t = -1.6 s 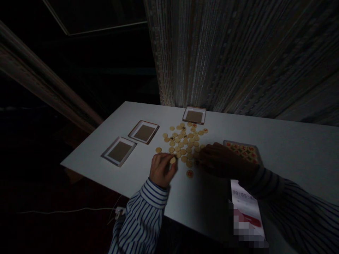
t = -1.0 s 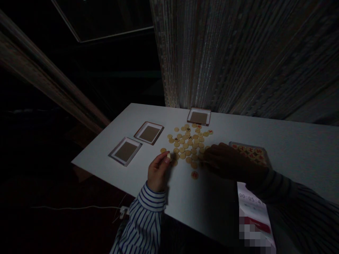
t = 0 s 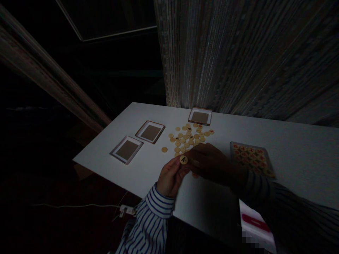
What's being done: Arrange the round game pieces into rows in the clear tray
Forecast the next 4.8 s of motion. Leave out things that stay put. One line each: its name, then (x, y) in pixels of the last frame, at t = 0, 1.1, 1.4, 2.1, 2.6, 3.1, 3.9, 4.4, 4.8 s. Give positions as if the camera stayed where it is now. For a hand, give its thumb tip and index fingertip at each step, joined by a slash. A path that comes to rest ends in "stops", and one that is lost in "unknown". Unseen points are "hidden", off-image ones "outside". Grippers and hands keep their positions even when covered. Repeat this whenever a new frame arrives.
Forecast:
round wooden game piece: (184, 160) (198, 164) (209, 170) (226, 175) hidden hidden hidden hidden hidden
left hand: (182, 161)/(185, 156) (201, 167)/(197, 162) (217, 172)/(207, 167) (237, 180)/(225, 176) (238, 175)/(237, 178) (255, 167)/(257, 169) (241, 164)/(243, 162) stops
right hand: (188, 164)/(185, 160) (205, 170)/(202, 166) (214, 175)/(210, 169) (230, 186)/(225, 175) (245, 186)/(237, 175) (262, 179)/(255, 169) (274, 170)/(268, 163) (264, 172)/(260, 165) (261, 172)/(256, 166)

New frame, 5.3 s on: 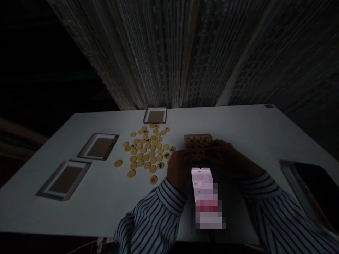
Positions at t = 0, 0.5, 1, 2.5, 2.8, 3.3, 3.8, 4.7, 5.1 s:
left hand: (189, 157)/(191, 153) (189, 157)/(191, 153) (189, 157)/(190, 153) (189, 157)/(191, 154) (190, 159)/(192, 155) (176, 178)/(179, 172) (138, 190)/(140, 183) (134, 176)/(130, 169) (134, 176)/(131, 170)
right hand: (207, 158)/(204, 153) (207, 157)/(204, 153) (208, 158)/(204, 153) (219, 152)/(215, 148) (221, 148)/(219, 148) (222, 145)/(219, 146) (197, 158)/(194, 158) (159, 170)/(159, 171) (158, 170)/(156, 169)

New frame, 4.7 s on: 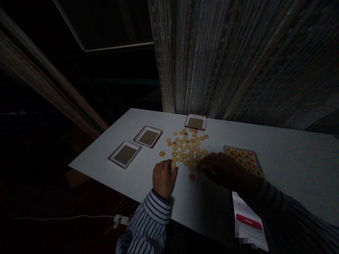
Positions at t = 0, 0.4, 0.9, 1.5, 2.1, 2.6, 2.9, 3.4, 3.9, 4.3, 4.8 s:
round wooden game piece: (173, 165) (173, 165) (173, 164) (171, 161) (173, 164) (178, 167) (180, 167) (184, 167) (197, 165) (212, 162) (233, 160)
left hand: (175, 168)/(172, 161) (175, 168)/(173, 162) (175, 167)/(174, 161) (172, 164)/(169, 160) (171, 165)/(171, 162) (176, 166)/(179, 164) (178, 167)/(180, 165) (177, 166)/(181, 166) (186, 164)/(188, 165) (197, 164)/(197, 163) (217, 160)/(214, 161)
right hand: (204, 169)/(202, 170) (202, 168)/(198, 168) (199, 170)/(197, 169) (196, 170)/(194, 169) (190, 168)/(188, 166) (181, 172)/(181, 168) (181, 171)/(182, 168) (185, 171)/(186, 167) (199, 171)/(200, 168) (216, 169)/(217, 169) (234, 167)/(235, 167)

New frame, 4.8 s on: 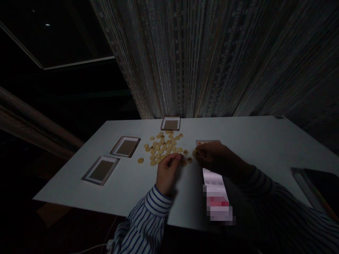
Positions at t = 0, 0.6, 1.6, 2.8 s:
round wooden game piece: (196, 152) (209, 146) hidden (206, 151)
left hand: (181, 155)/(182, 156) (193, 140)/(194, 142) (204, 152)/(206, 150) (204, 151)/(204, 150)
right hand: (197, 158)/(199, 158) (209, 150)/(207, 146) (209, 157)/(207, 153) (213, 154)/(207, 152)

